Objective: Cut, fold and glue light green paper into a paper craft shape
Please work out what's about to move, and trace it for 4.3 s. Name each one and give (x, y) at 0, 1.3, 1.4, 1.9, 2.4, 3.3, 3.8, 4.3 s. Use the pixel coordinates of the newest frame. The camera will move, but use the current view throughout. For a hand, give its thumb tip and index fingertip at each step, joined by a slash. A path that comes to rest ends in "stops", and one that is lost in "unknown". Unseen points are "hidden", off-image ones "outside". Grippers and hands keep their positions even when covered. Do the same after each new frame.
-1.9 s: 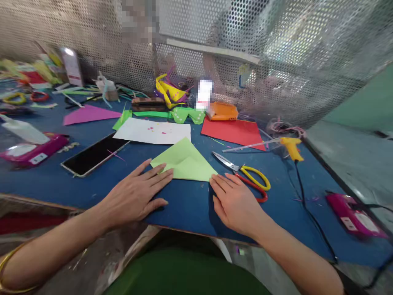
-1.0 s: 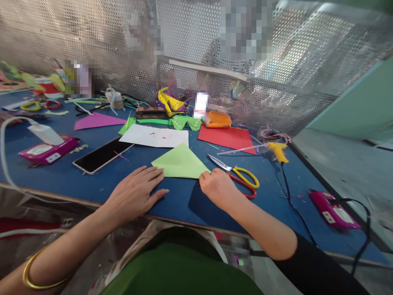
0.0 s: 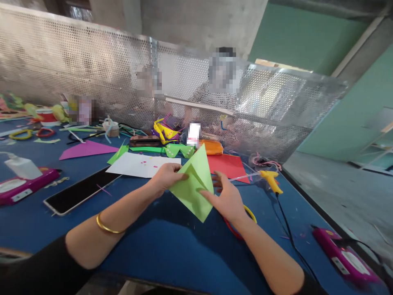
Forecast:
light green paper: (196, 183) (194, 193) (193, 192) (193, 194) (206, 180) (206, 179) (201, 184) (197, 186)
left hand: (192, 176)/(188, 176) (190, 170)/(190, 171) (188, 170)/(188, 170) (186, 164)/(186, 167) (188, 160)/(192, 165) (189, 159)/(194, 164) (183, 168)/(186, 164) (190, 168)/(189, 166)
right hand: (203, 190)/(213, 171) (208, 185)/(203, 185) (206, 188)/(202, 187) (205, 189)/(203, 193) (214, 182)/(212, 181) (213, 181)/(211, 179) (212, 182)/(210, 181) (210, 184)/(207, 182)

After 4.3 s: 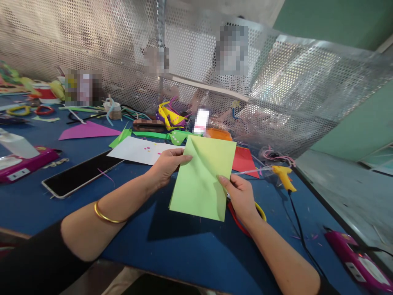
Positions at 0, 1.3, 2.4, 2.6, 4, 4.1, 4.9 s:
light green paper: (203, 178) (201, 165) (194, 153) (187, 147) (170, 131) (172, 133) (183, 143)
red and yellow scissors: (238, 210) (238, 210) (238, 210) (238, 210) (224, 194) (224, 194) (228, 195)
left hand: (198, 157)/(196, 155) (191, 147)/(192, 149) (211, 170)/(212, 167) (199, 162)/(200, 162) (184, 145)/(181, 141) (187, 147)/(184, 143) (197, 158)/(196, 155)
right hand: (219, 177)/(215, 174) (221, 178)/(221, 184) (226, 179)/(222, 172) (224, 179)/(228, 165) (222, 202)/(213, 191) (225, 203)/(212, 190) (223, 197)/(211, 190)

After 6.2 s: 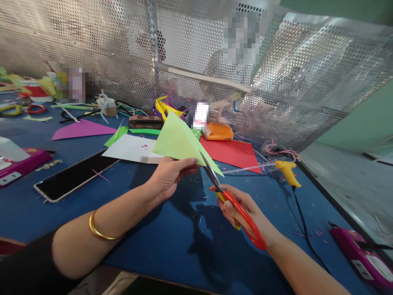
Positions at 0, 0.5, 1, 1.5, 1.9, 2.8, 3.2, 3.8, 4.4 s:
light green paper: (181, 143) (181, 143) (182, 142) (182, 142) (182, 141) (183, 143) (183, 142) (186, 141) (193, 147)
left hand: (197, 160)/(197, 157) (197, 161)/(197, 157) (196, 161)/(197, 156) (196, 160)/(195, 155) (195, 158)/(195, 156) (196, 156)/(195, 156) (197, 158)/(197, 157) (196, 156)/(195, 152) (195, 156)/(190, 147)
right hand: (222, 201)/(211, 191) (220, 199)/(210, 192) (217, 199)/(208, 194) stops

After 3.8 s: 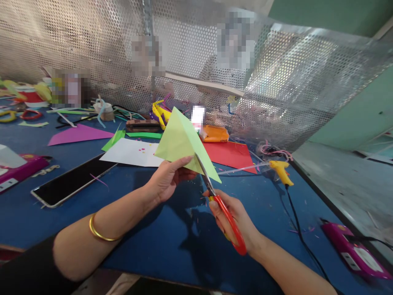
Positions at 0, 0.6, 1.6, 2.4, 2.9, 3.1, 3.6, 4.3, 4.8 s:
light green paper: (182, 144) (189, 150) (185, 148) (181, 158) (189, 184) (195, 173) (184, 146) (180, 133) (161, 128)
red and yellow scissors: (216, 199) (216, 199) (216, 200) (260, 184) (251, 157) (250, 151) (245, 160) (222, 170) (226, 190)
left hand: (192, 158)/(192, 155) (192, 158)/(186, 149) (191, 156)/(185, 148) (181, 154)/(182, 145) (181, 193)/(191, 180) (185, 157)/(187, 157) (206, 171)/(207, 170) (196, 166)/(197, 162) (186, 154)/(186, 151)

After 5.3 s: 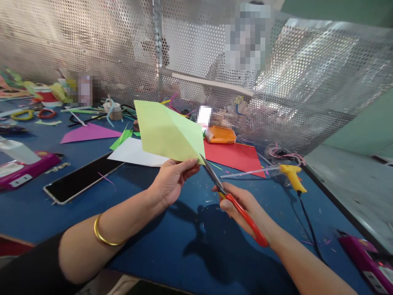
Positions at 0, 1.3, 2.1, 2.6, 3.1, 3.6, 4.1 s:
light green paper: (170, 132) (176, 135) (174, 133) (178, 138) (177, 137) (176, 135) (182, 141)
left hand: (198, 160)/(197, 156) (199, 162)/(198, 158) (192, 155)/(191, 153) (196, 161)/(196, 158) (197, 160)/(196, 158) (190, 152)/(185, 148) (194, 156)/(191, 153)
right hand: (219, 201)/(214, 194) (215, 200)/(214, 198) (213, 201)/(213, 201) (212, 200)/(209, 195) (211, 197)/(211, 201) (210, 200)/(209, 199) (209, 197)/(208, 199)

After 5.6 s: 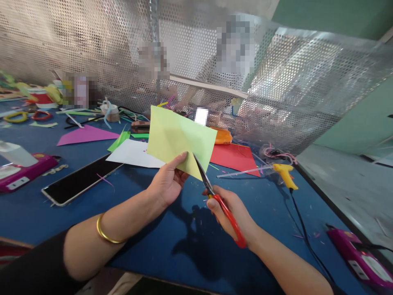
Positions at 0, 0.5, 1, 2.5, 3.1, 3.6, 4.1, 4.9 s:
light green paper: (180, 141) (176, 140) (181, 144) (178, 142) (178, 140) (180, 142) (182, 141) (192, 151)
red and yellow scissors: hidden hidden (216, 196) hidden (228, 189) (227, 194) (227, 194) (217, 189)
left hand: (188, 155)/(184, 152) (187, 155)/(184, 151) (191, 160)/(190, 156) (183, 150)/(179, 146) (182, 149)/(176, 142) (183, 151)/(180, 144) (184, 152)/(182, 146) (192, 160)/(189, 157)

